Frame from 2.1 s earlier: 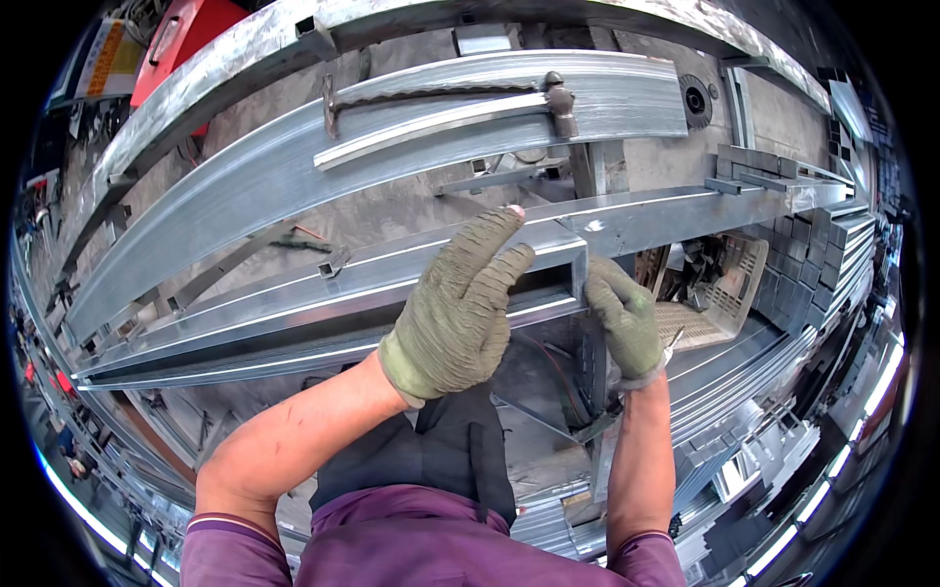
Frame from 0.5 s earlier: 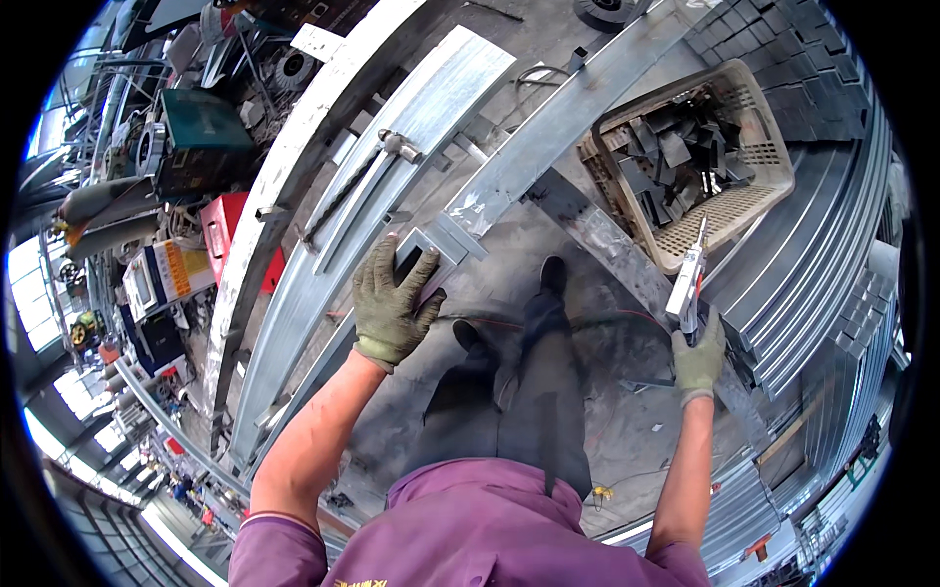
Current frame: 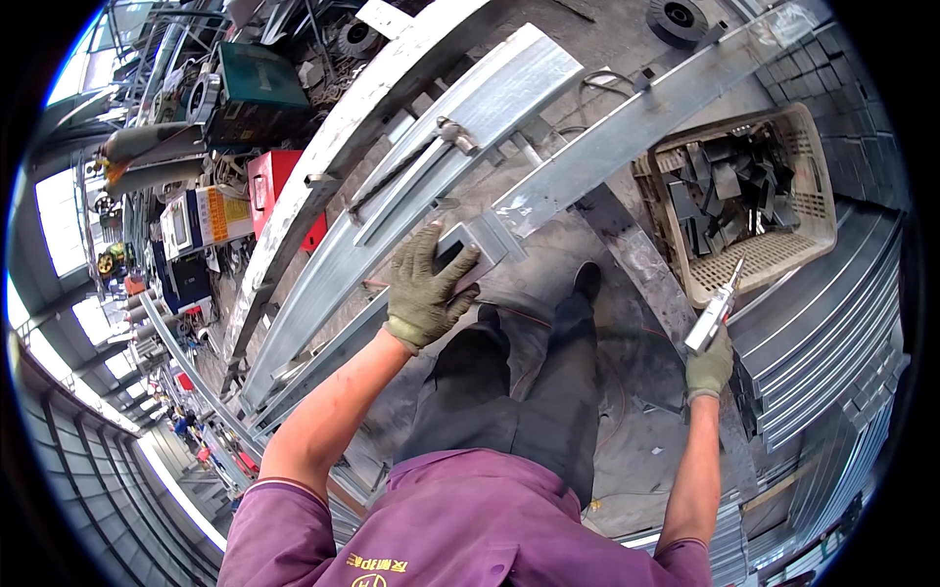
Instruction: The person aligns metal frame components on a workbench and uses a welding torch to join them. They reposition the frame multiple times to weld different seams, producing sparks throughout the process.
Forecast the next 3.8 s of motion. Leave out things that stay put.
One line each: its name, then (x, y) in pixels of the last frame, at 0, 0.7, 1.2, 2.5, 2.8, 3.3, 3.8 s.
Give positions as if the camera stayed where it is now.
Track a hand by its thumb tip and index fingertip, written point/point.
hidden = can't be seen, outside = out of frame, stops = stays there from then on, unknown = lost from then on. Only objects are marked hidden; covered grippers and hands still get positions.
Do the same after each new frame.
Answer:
silver welding torch: (711, 318) (560, 361) (483, 339) (481, 331) (482, 332) (487, 332) (473, 339)
left hand: (471, 293)/(477, 247) (498, 283)/(502, 237) (504, 287)/(503, 241) stops
right hand: (696, 345)/(721, 320) (522, 396)/(540, 380) (451, 362)/(470, 351) (450, 355)/(469, 345) (451, 356)/(467, 344) (454, 356)/(468, 353) (444, 359)/(459, 355)

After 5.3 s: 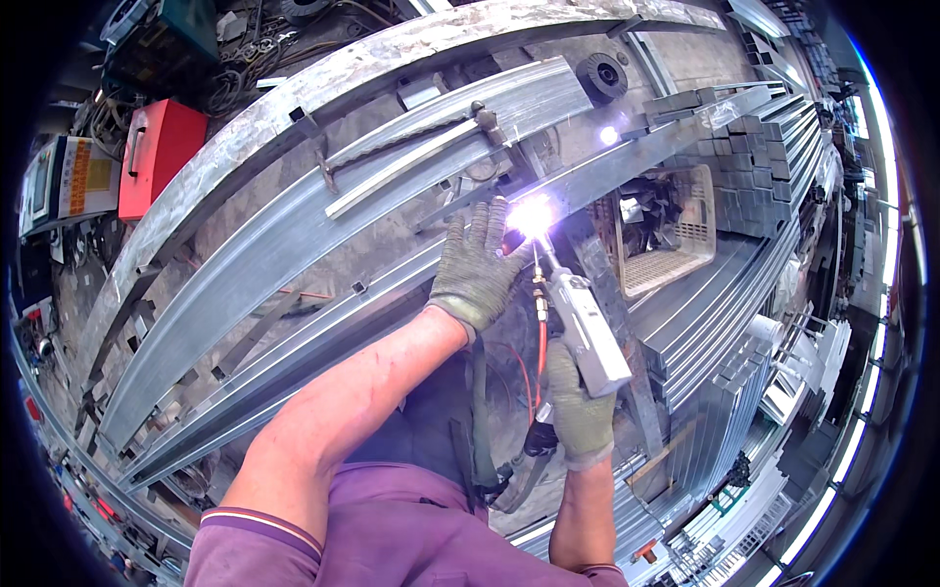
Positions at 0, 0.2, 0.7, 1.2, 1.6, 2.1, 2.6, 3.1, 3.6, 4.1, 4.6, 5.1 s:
silver welding torch: (585, 323) (604, 332) (658, 317) (672, 280) (650, 259) (642, 263) (640, 260) (642, 260) (643, 261) (646, 263) (650, 265) (659, 268)
left hand: (517, 272)/(535, 232) (515, 275)/(541, 230) (415, 305)/(396, 256) (372, 295)/(350, 282) (375, 294)/(357, 280) (374, 296)/(355, 282) (378, 292)/(355, 286) stops
right hand: (551, 353)/(557, 337) (572, 359)/(573, 351) (630, 354)/(635, 340) (674, 315)/(668, 294) (658, 300)/(649, 280) (655, 297)/(643, 275) (655, 287)/(647, 269) (657, 286)/(648, 268) (659, 288)/(649, 269) (661, 293)/(654, 275) (663, 293)/(652, 273) (661, 300)/(654, 281)

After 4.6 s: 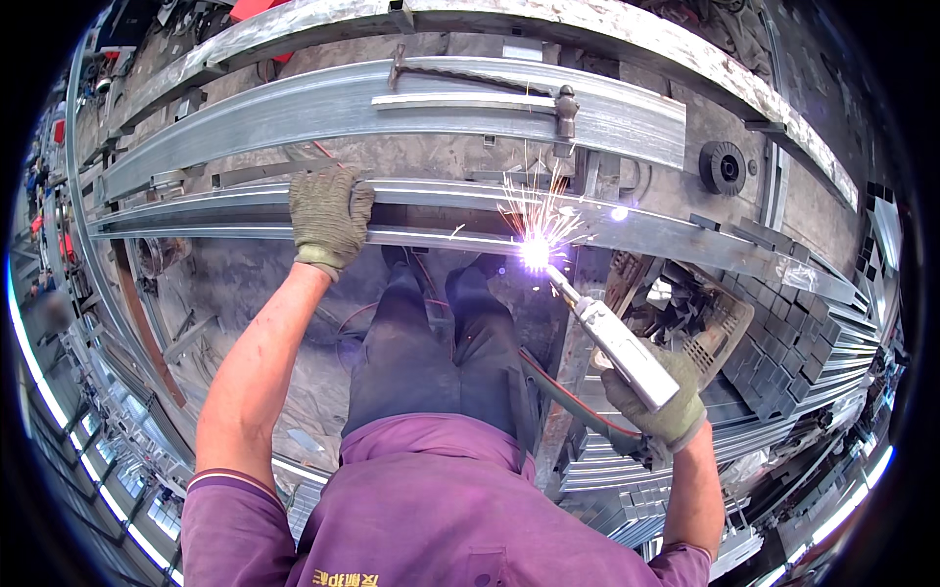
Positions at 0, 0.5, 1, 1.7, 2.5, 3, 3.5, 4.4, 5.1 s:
silver welding torch: (618, 343) (623, 352) (606, 342) (595, 347) (596, 351) (598, 354) (600, 357) (623, 347) (596, 316)
left hand: (366, 190)/(358, 171) (370, 189)/(357, 175) (367, 191)/(358, 172) (368, 191)/(358, 172) (369, 191)/(358, 172) (370, 190)/(358, 172) (368, 189)/(358, 173) (381, 191)/(367, 182) (411, 183)/(391, 160)
right hand: (610, 378)/(614, 351) (603, 383)/(609, 360) (588, 378)/(593, 360) (591, 385)/(594, 357) (596, 386)/(598, 361) (589, 388)/(599, 363) (594, 386)/(600, 369) (595, 377)/(607, 360) (556, 339)/(569, 307)

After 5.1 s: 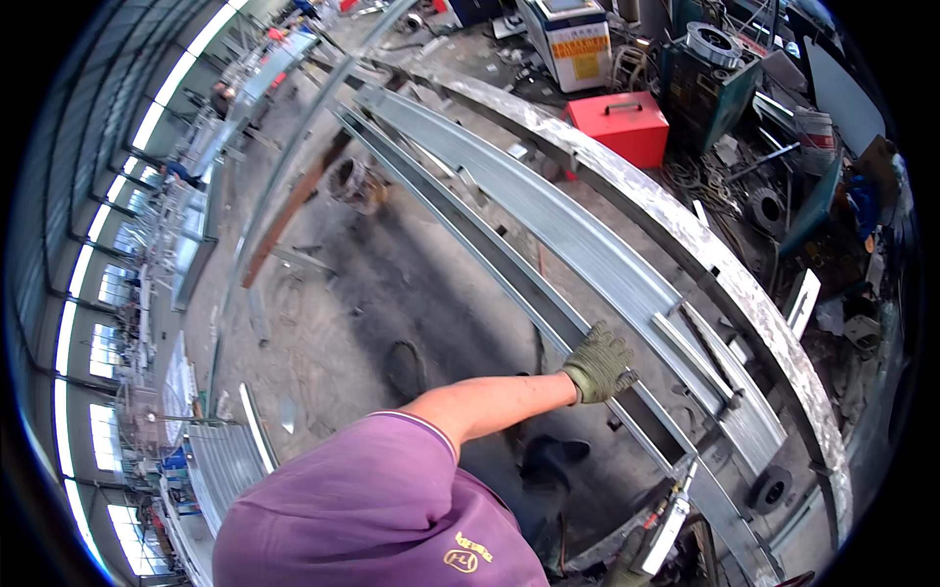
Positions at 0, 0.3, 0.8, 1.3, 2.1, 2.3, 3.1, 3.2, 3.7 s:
silver welding torch: (668, 528) (655, 508) (601, 335) (486, 204) (431, 108) (435, 114) (425, 125) (424, 125) (391, 103)
small metal end cap: hidden hidden (374, 100) (374, 100) (374, 100) (374, 100) (384, 98) (367, 104) (345, 115)
left hand: (633, 379)/(627, 352) (613, 396)/(619, 375) (406, 317)/(407, 323) (373, 326)/(375, 334) (322, 196)/(318, 195) (342, 125)/(341, 117) (382, 99)/(391, 98) (370, 95)/(379, 99) (343, 111)/(349, 115)
right hand: (633, 530)/(661, 515) (627, 504)/(659, 484) (571, 357)/(590, 329) (468, 226)/(474, 227) (413, 122)/(418, 121) (415, 123)/(428, 127) (407, 135)/(419, 133) (404, 135)/(419, 133) (382, 105)/(392, 98)

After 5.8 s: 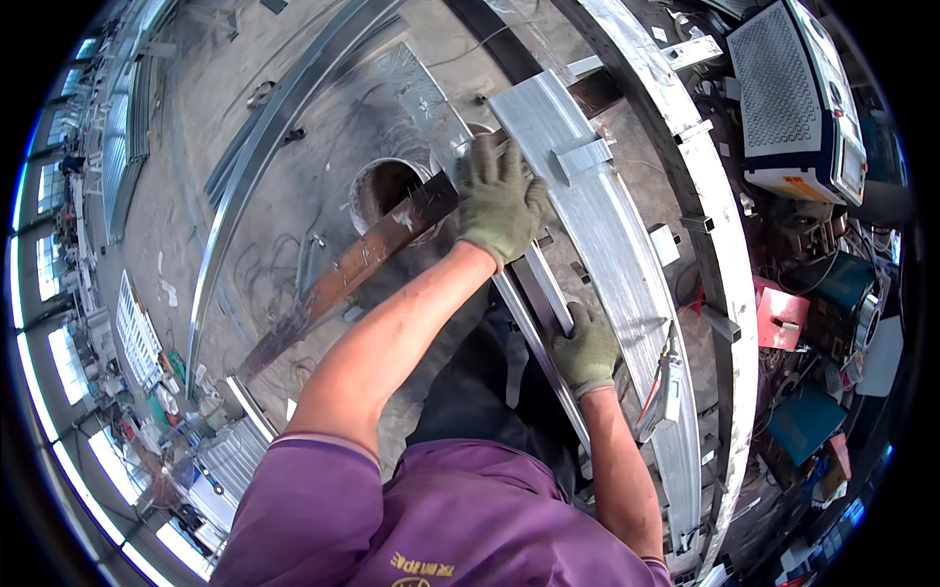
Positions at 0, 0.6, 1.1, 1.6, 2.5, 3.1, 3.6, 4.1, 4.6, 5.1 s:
silver welding torch: (673, 382) (673, 382) (673, 382) (673, 382) (673, 382) (660, 374) (667, 392) (573, 371) (572, 351) (568, 351)
small metal end cap: hidden (508, 234) (514, 237) (514, 239) (516, 238) (505, 227) (507, 228) (526, 237) stops
left hand: (534, 163)/(514, 137) (492, 243)/(490, 226) (517, 261)/(500, 230) (519, 261)/(505, 231) (524, 258)/(510, 228) (505, 245)/(493, 217) (515, 250)/(499, 220) (534, 262)/(517, 229) stops
right hand: (552, 323)/(572, 305) (557, 326)/(574, 307) (562, 327)/(571, 309) (562, 324)/(579, 288) (567, 360)/(580, 320) (636, 416)/(655, 404) (644, 405)/(642, 408) (521, 393)/(533, 381) (515, 372)/(534, 358) (517, 368)/(530, 358)

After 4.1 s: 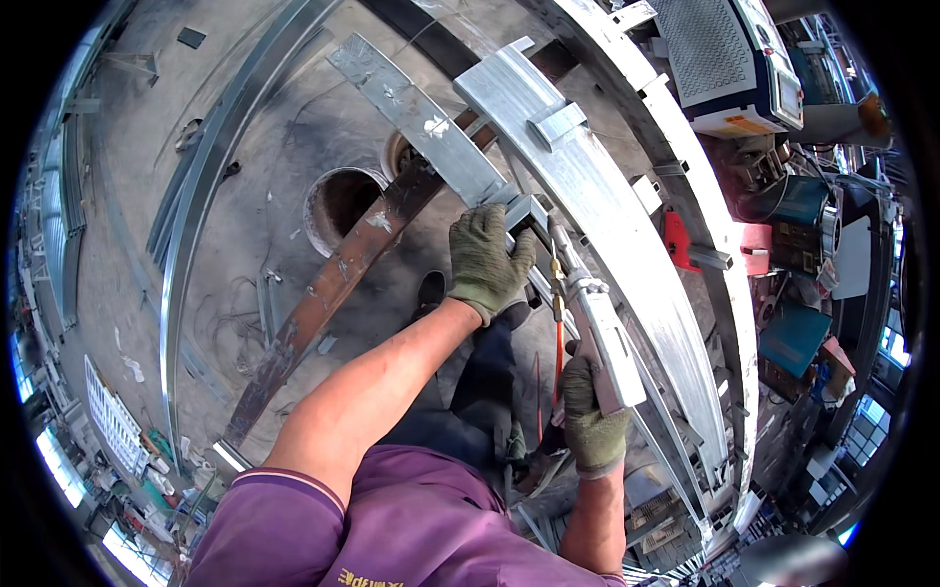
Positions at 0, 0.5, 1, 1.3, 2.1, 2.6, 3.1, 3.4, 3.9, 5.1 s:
silver welding torch: (602, 332) (595, 312) (591, 314) (588, 314) (590, 313) (590, 317) (591, 320) (590, 322) (587, 329) (654, 335)
left hand: (529, 236)/(504, 206) (532, 240)/(510, 211) (531, 241)/(510, 210) (532, 242)/(509, 210) (531, 242)/(508, 207) (533, 242)/(510, 199) (533, 243)/(507, 203) (532, 241)/(512, 200) (533, 243)/(508, 204) (523, 353)/(526, 328)
right hand: (568, 367)/(572, 352) (553, 348)/(565, 328) (554, 343)/(561, 330) (548, 346)/(555, 333) (549, 340)/(555, 327) (548, 340)/(554, 328) (547, 346)/(556, 333) (548, 347)/(556, 334) (546, 353)/(555, 342) (609, 366)/(613, 352)

